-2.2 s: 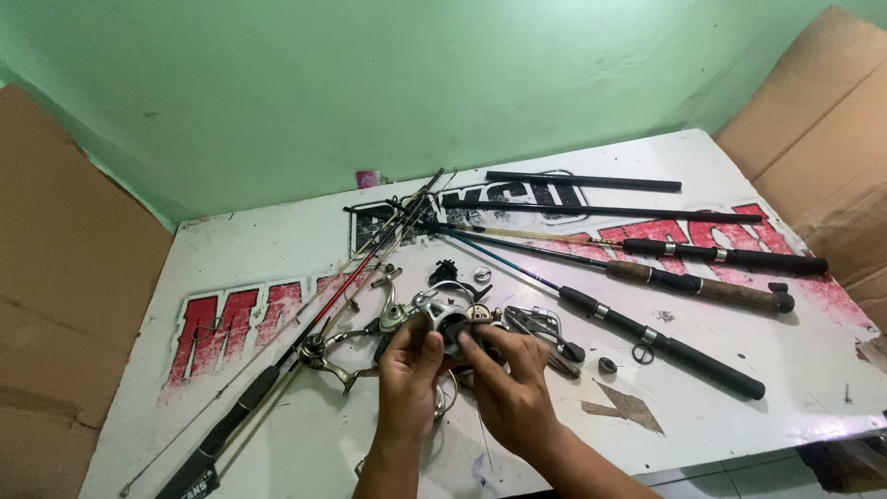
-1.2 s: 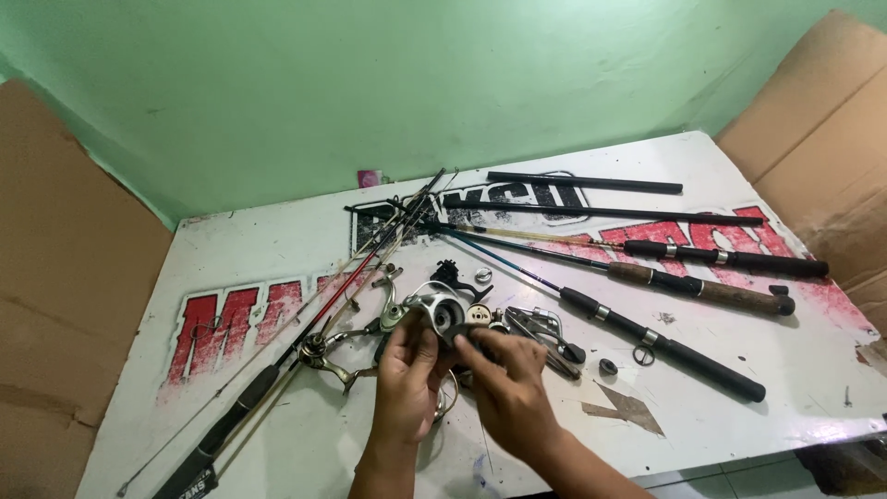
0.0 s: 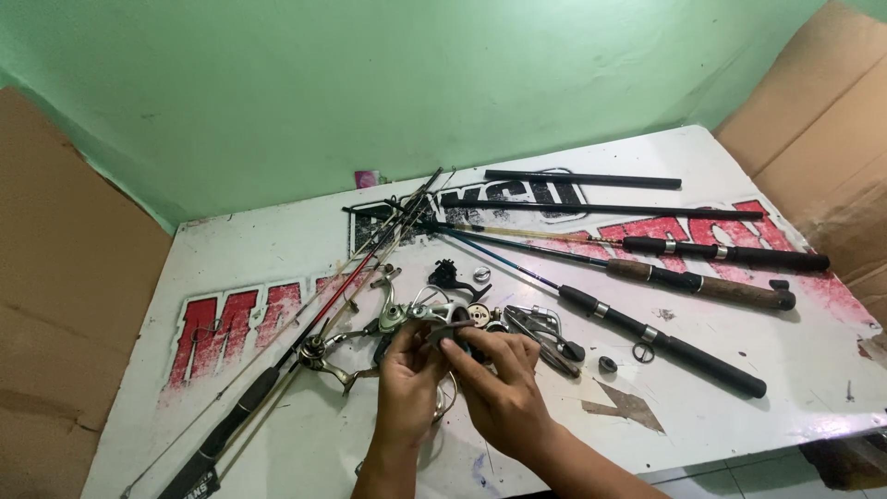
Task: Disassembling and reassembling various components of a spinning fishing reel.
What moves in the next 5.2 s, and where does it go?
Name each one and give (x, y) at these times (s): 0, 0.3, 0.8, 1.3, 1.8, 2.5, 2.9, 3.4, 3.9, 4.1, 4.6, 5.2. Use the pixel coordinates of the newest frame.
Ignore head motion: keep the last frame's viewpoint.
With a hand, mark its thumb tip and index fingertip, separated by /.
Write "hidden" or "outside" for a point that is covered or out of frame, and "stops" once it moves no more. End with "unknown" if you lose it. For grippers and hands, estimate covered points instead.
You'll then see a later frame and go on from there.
small dark piece of sandpaper: (445, 334) (446, 332) (447, 333) (445, 331) (443, 330) (459, 311) (466, 310) (465, 310) (464, 309) (459, 316) (474, 314) (474, 306)
left hand: (448, 346)/(435, 319) (448, 345)/(442, 319) (450, 345)/(440, 318) (450, 345)/(444, 319) (453, 346)/(444, 318) (458, 350)/(459, 324) (456, 355)/(462, 329) (455, 354)/(459, 327) (454, 356)/(459, 330) (456, 356)/(461, 332) (449, 352)/(443, 319) (443, 348)/(439, 322)
right hand: (457, 365)/(446, 345) (457, 368)/(452, 341) (456, 368)/(450, 343) (460, 367)/(450, 340) (458, 365)/(446, 340) (475, 348)/(462, 322) (480, 343)/(469, 317) (481, 344)/(468, 319) (483, 347)/(470, 319) (472, 355)/(462, 327) (483, 353)/(475, 322) (484, 348)/(478, 319)

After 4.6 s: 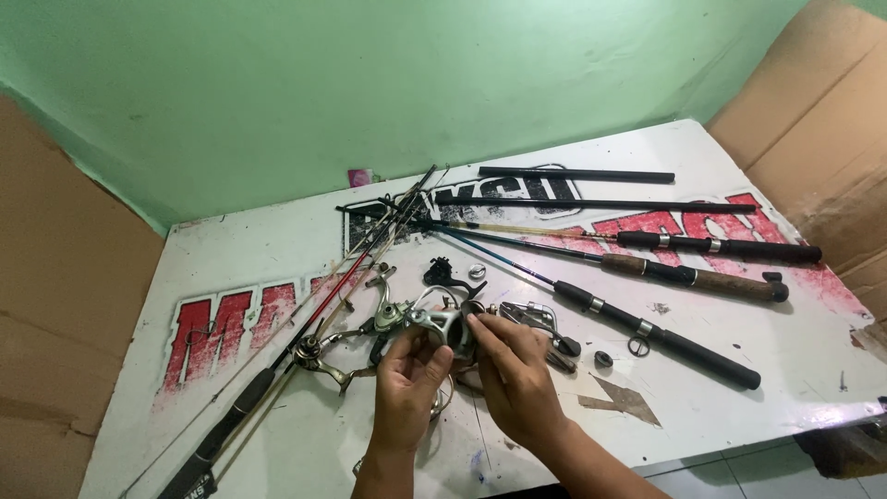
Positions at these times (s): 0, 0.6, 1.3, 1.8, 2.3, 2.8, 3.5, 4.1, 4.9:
small dark piece of sandpaper: (470, 312) (470, 304) (453, 332) (452, 334) (444, 346) (444, 342) (442, 339) (447, 335) (476, 304)
left hand: (446, 350)/(440, 317) (439, 346)/(436, 320) (433, 345)/(424, 309) (415, 339)/(421, 314) (432, 345)/(426, 319) (445, 350)/(434, 320) (445, 350)/(435, 325) (453, 352)/(447, 326) (451, 355)/(448, 322)
right hand: (480, 351)/(471, 320) (481, 346)/(474, 317) (463, 368)/(453, 344) (468, 369)/(457, 348) (459, 374)/(446, 361) (458, 371)/(452, 359) (455, 372)/(449, 362) (458, 371)/(454, 361) (484, 344)/(482, 326)

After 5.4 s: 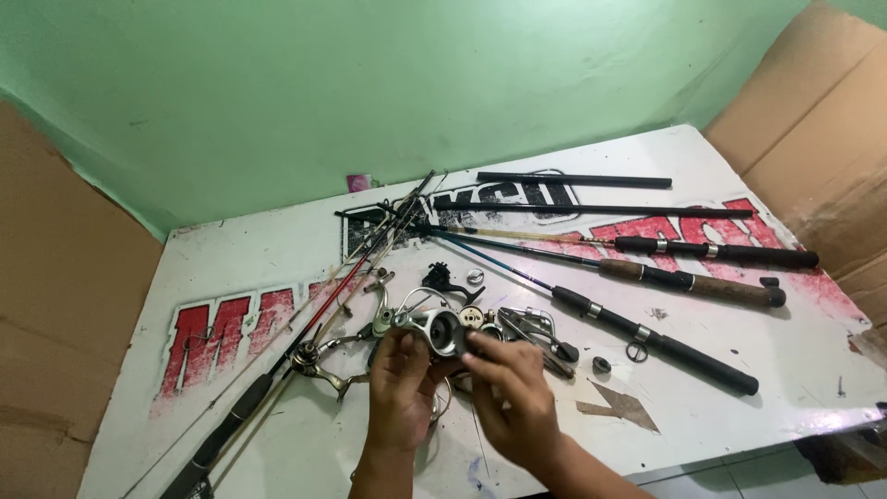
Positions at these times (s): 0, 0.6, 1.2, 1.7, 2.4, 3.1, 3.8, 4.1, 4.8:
silver reel rotor with bail wire: (437, 331) (431, 334) (429, 337) (438, 340) (450, 360) (442, 361) stops
small dark piece of sandpaper: (462, 341) (447, 336) (444, 337) (451, 328) (462, 322) (462, 342) (458, 343) (449, 353) (450, 347)
left hand: (421, 342)/(424, 325) (443, 353)/(434, 334) (447, 356)/(440, 336) (445, 362)/(444, 339) (451, 376)/(453, 339) (454, 372)/(452, 350) (456, 381)/(435, 353) stops
right hand: (473, 377)/(468, 361) (456, 375)/(451, 361) (457, 375)/(451, 361) (468, 363)/(460, 353) (478, 354)/(472, 339) (476, 363)/(468, 344) (476, 368)/(465, 353) (462, 385)/(455, 364) (460, 382)/(456, 357)

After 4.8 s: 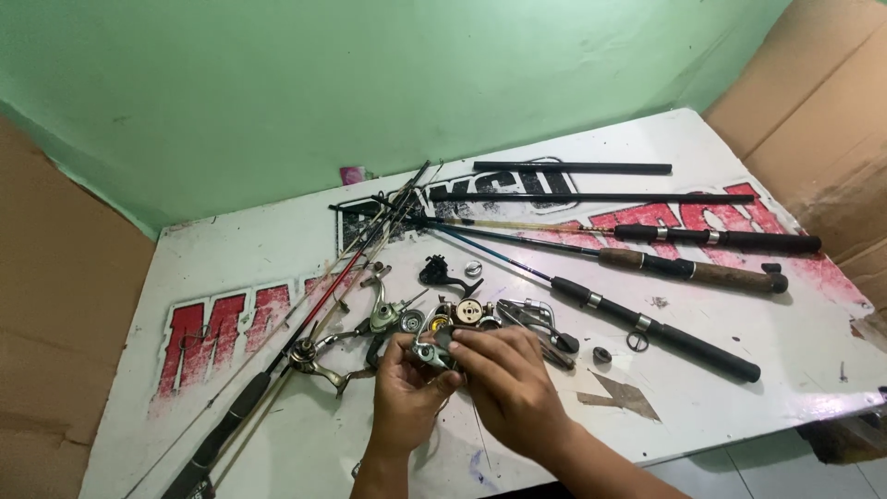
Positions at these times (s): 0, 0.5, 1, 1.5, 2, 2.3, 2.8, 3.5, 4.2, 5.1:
silver reel rotor with bail wire: (435, 355) (442, 347) (444, 348) (448, 344) (446, 346) (449, 341) (453, 343) (450, 344) (458, 332) (444, 341)
small dark piece of sandpaper: (446, 338) (462, 322) (466, 328) (471, 322) (470, 326) (473, 317) hidden hidden hidden (457, 334)
left hand: (458, 377)/(433, 348) (451, 367)/(436, 342) (447, 374)/(429, 344) (442, 362)/(441, 337) (448, 365)/(437, 340) (444, 366)/(434, 341) (460, 371)/(444, 323) (455, 373)/(435, 322) (454, 358)/(424, 303) (453, 366)/(415, 298)
right hand: (457, 373)/(453, 348) (478, 355)/(470, 329) (478, 358)/(473, 332) (485, 350)/(479, 330) (482, 358)/(475, 338) (484, 354)/(480, 327) (482, 351)/(484, 322) (482, 352)/(481, 324) (486, 349)/(486, 333) (472, 367)/(467, 350)

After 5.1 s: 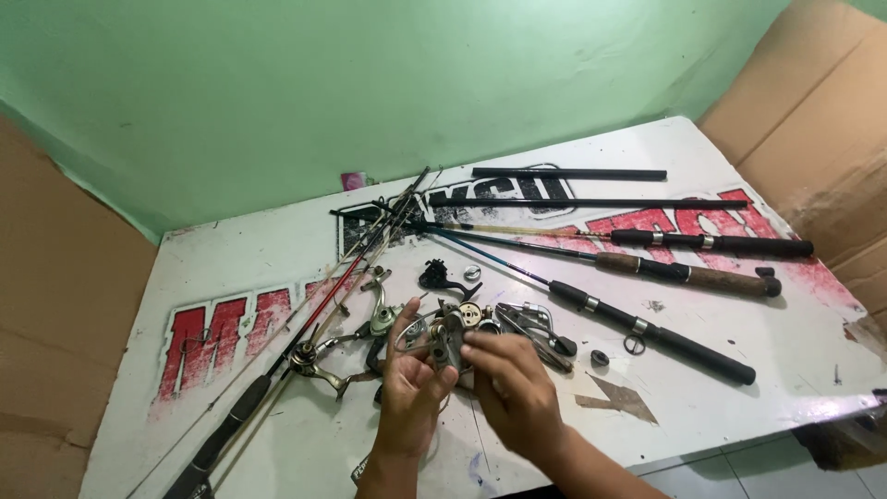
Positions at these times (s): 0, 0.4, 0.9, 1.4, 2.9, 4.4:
left hand: (452, 368)/(414, 301) (449, 372)/(404, 303) (448, 372)/(404, 304) (449, 369)/(403, 302) (438, 376)/(406, 304) (424, 378)/(415, 308)
right hand: (471, 369)/(466, 352) (473, 364)/(463, 351) (470, 371)/(458, 358) (480, 363)/(472, 350) (472, 363)/(458, 344) (480, 354)/(468, 333)

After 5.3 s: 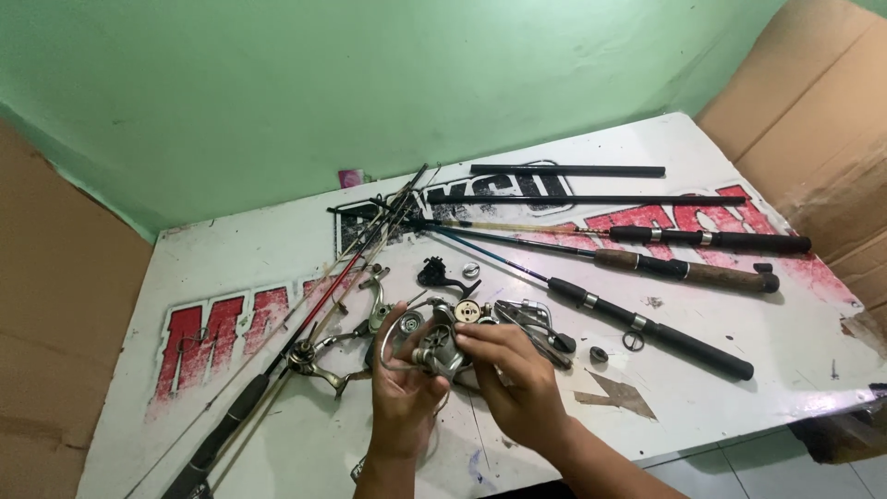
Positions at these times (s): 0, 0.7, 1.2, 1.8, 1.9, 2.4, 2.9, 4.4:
left hand: (440, 381)/(400, 307) (429, 383)/(397, 306) (434, 374)/(404, 308) (448, 369)/(420, 309) (442, 370)/(421, 308) (447, 368)/(424, 306) (442, 363)/(420, 300) (423, 364)/(417, 305)
right hand: (474, 358)/(459, 343) (478, 360)/(463, 345) (463, 381)/(449, 361) (472, 361)/(458, 342) (468, 367)/(456, 344) (474, 367)/(454, 347) (472, 368)/(453, 345) (469, 376)/(451, 359)

